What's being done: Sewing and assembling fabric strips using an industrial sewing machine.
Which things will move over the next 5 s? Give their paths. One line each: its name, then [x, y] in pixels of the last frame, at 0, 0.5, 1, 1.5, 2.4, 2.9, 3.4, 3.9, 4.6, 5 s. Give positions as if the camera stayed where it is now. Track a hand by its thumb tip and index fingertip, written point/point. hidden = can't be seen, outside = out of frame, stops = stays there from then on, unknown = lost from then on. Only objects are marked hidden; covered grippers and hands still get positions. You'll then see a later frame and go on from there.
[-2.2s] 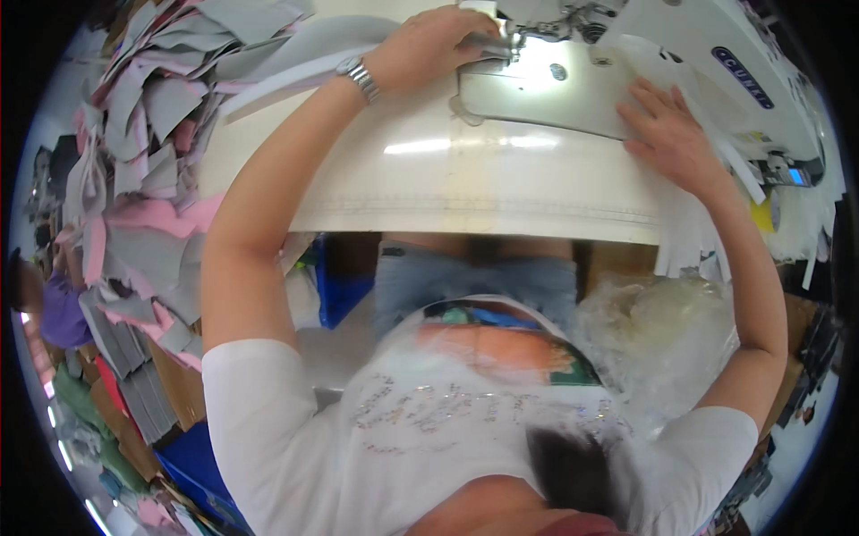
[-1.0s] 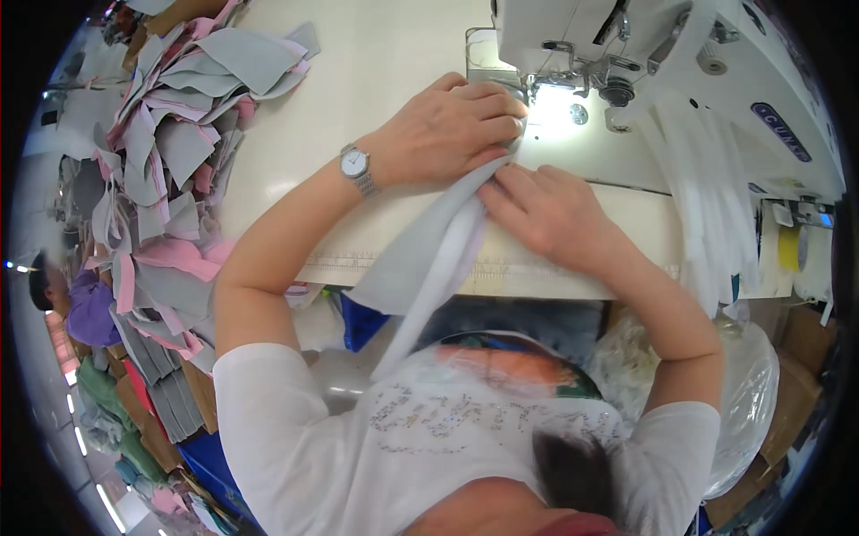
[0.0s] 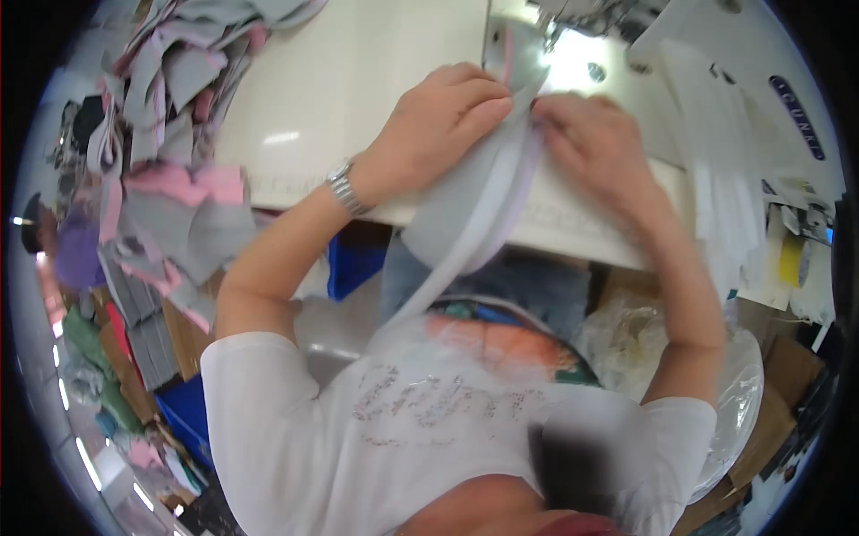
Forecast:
grey and pink zippered fabric strip: [489, 174] [465, 210] [491, 209] [496, 192] [476, 233] [564, 159] [521, 226] [500, 205] [482, 212] [502, 176]
left hand: [500, 120]/[506, 101] [465, 225]/[439, 203] [470, 233]/[464, 218] [472, 249]/[493, 220] [443, 233]/[480, 234] [502, 198]/[470, 163] [473, 157]/[480, 152] [514, 153]/[523, 128] [508, 191]/[526, 130] [531, 147]/[543, 91]
right hand: [541, 135]/[539, 108] [508, 157]/[523, 109] [508, 226]/[516, 209] [527, 231]/[525, 215] [517, 228]/[506, 218] [590, 177]/[587, 166] [534, 232]/[526, 219] [517, 272]/[524, 267] [508, 275]/[510, 267] [538, 231]/[529, 210]

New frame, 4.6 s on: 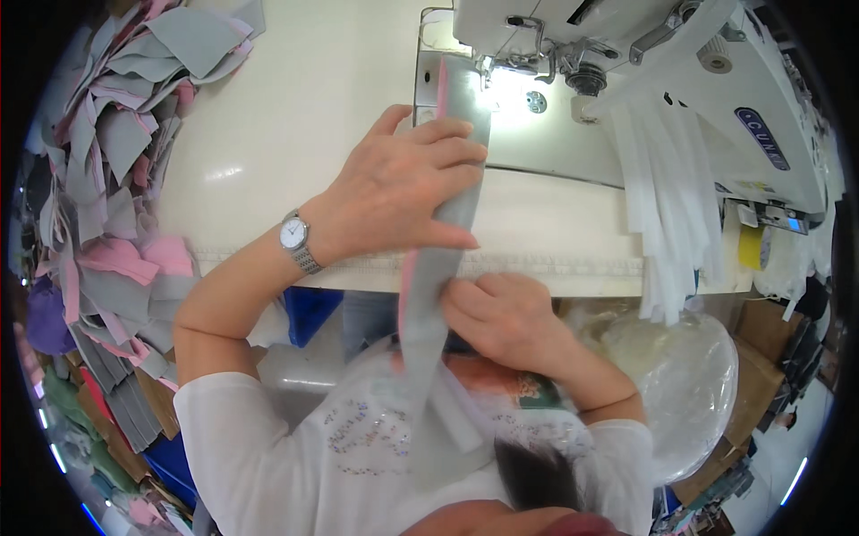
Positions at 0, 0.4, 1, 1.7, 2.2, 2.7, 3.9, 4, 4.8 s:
grey and pink zippered fabric strip: [432, 263] [448, 224] [459, 197] [443, 237] [444, 239] [444, 239] [462, 210] [463, 206] [471, 168]
left hand: [456, 236]/[470, 172] [475, 188]/[485, 128] [472, 137]/[478, 122] [430, 308]/[409, 273] [422, 308]/[403, 285] [413, 302]/[419, 300] [426, 315]/[441, 321] [421, 331]/[429, 334] [418, 168]/[410, 130]
right hand: [466, 321]/[467, 314] [491, 275]/[479, 257] [497, 202]/[504, 199] [450, 296]/[427, 303] [438, 306]/[427, 312] [434, 317]/[428, 320] [468, 325]/[459, 321] [471, 320]/[471, 322] [483, 324]/[481, 325]

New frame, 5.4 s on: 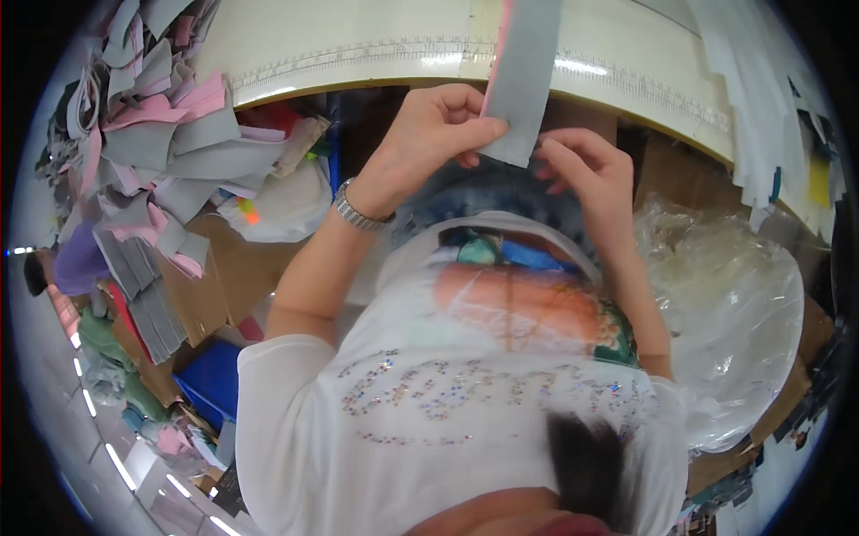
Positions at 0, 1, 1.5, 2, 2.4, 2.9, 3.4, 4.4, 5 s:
grey and pink zippered fabric strip: [529, 40] [527, 53] outside [531, 11] outside outside outside outside outside
left hand: [503, 128]/[500, 127] [520, 120]/[517, 137] [541, 36]/[543, 3] [547, 48]/outside [541, 35]/outside [530, 83]/[540, 38] [531, 39]/outside [544, 21]/outside outside
right hand: [547, 148]/[546, 139] [531, 155]/[533, 141] [525, 184]/[523, 171] [520, 202]/[528, 195] [522, 184]/[530, 177] [540, 156]/[549, 149] [566, 99]/[572, 91] [577, 63]/[577, 49] [561, 6]/outside

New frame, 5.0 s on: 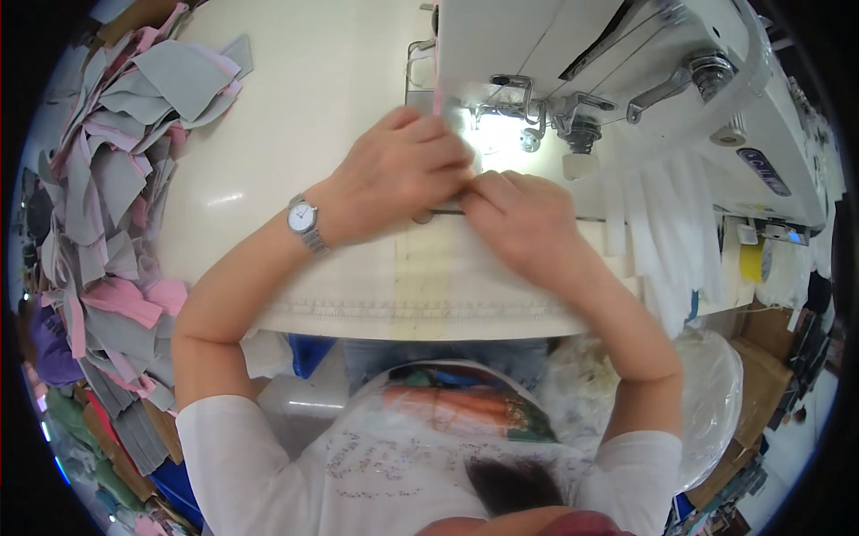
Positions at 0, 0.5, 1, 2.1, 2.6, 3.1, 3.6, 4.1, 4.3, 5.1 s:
grey and pink zippered fabric strip: [440, 74] [434, 54] [434, 26] [273, 117] [269, 111] [239, 130] [287, 251] [269, 280] [269, 280] [267, 158]
left hand: [446, 192]/[457, 178] [446, 166]/[453, 158] [456, 130]/[458, 124] [416, 159]/[451, 147] [424, 136]/[455, 126] [371, 129]/[400, 108] [363, 212]/[392, 187] [511, 397]/[510, 384] [509, 382]/[507, 372] [402, 256]/[415, 226]
right hand: [482, 220]/[478, 209] [486, 182]/[482, 173] [493, 171]/[488, 150] [497, 181]/[480, 161] [495, 170]/[485, 152] [513, 167]/[508, 153] [458, 217]/[449, 192] [377, 358]/[353, 345] [301, 373]/[287, 369] [584, 251]/[579, 241]

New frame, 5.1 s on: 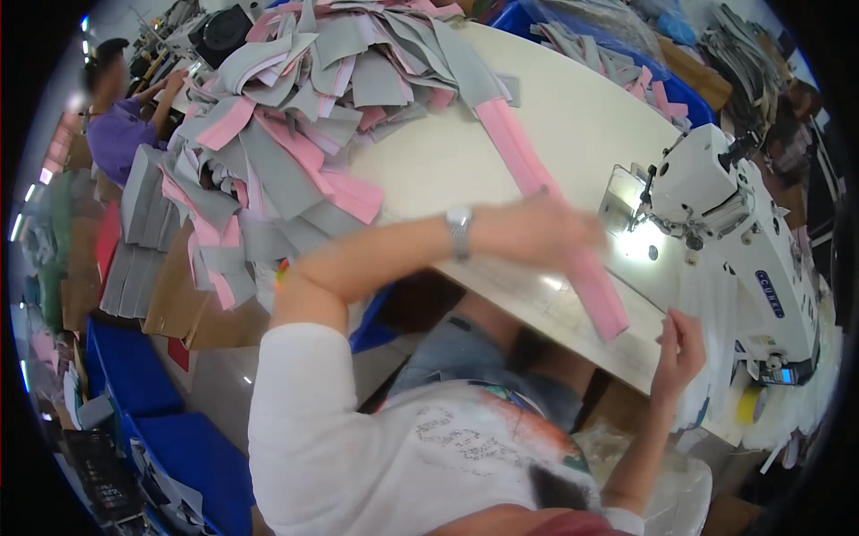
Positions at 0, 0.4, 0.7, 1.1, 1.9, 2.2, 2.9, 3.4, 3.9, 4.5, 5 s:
grey and pink zippered fabric strip: [526, 167] [583, 66] [586, 54] [586, 54] hidden hidden hidden hidden hidden hidden hidden
grey and lilac fabric strip: hidden hidden [488, 33] [542, 98] [544, 221] [540, 241] [538, 253] [512, 263] [566, 241] [563, 243] [564, 248]
white padding strip: hidden hidden hidden hidden hidden hidden [709, 337] [718, 342] [565, 243] [559, 240] [560, 248]
left hand: [569, 276]/[580, 264] [574, 47]/[590, 43] [492, 34]/[492, 19] [541, 104]/[575, 103] [508, 200]/[514, 200] [528, 193]/[552, 173] [546, 262]/[572, 272] [515, 293]/[539, 303] [532, 76]/[549, 75] [582, 290]/[589, 280] [594, 306]/[608, 305]
right hand: [660, 324]/[661, 315] [637, 331]/[637, 326] [633, 335]/[634, 328] [618, 337]/[628, 321] [569, 348]/[562, 322] [490, 367]/[484, 348] [720, 337]/[730, 323] [733, 423]/[742, 403] [631, 325]/[638, 305] [638, 340]/[646, 325] [636, 331]/[644, 319]

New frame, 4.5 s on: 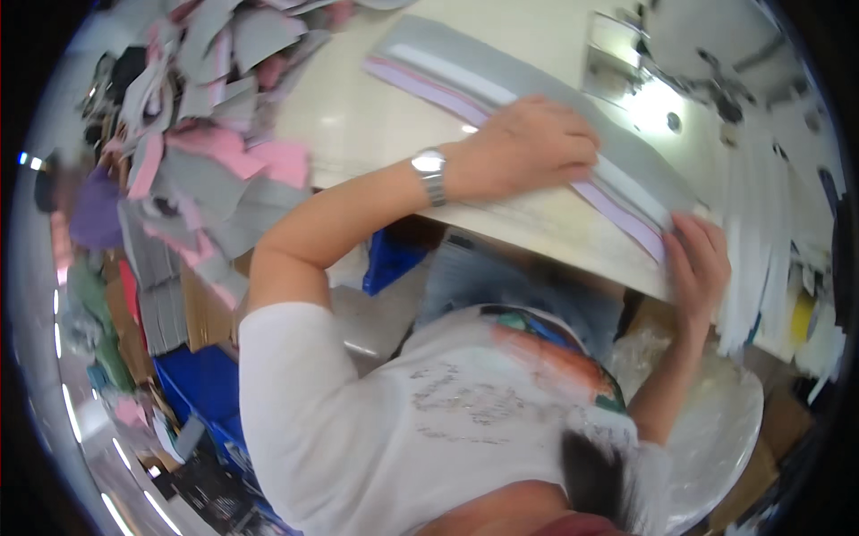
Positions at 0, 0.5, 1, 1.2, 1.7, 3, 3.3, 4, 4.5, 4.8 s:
grey and lilac fabric strip: [544, 123] [543, 132] [527, 126] [533, 120] [510, 91] [498, 89] [485, 66] [475, 57] [476, 45] [473, 45]
white padding strip: [537, 121] [537, 133] [527, 116] [532, 114] [498, 79] [477, 81] [474, 66] [462, 60] [465, 50] [462, 49]
left hand: [581, 183]/[588, 168] [602, 200]/[620, 198] [613, 172]/[648, 173] [609, 180]/[648, 176] [575, 154]/[600, 148] [588, 170]/[611, 166] [588, 128]/[611, 124] [580, 120]/[612, 115] [590, 96]/[609, 92] [594, 94]/[609, 92]
right hand: [670, 235]/[676, 216] [665, 225]/[673, 208] [666, 209]/[665, 185] [665, 229]/[673, 205] [649, 192]/[642, 180] [646, 199]/[634, 172] [658, 157]/[632, 126] [652, 147]/[629, 119] [647, 132]/[635, 120] [652, 131]/[639, 116]

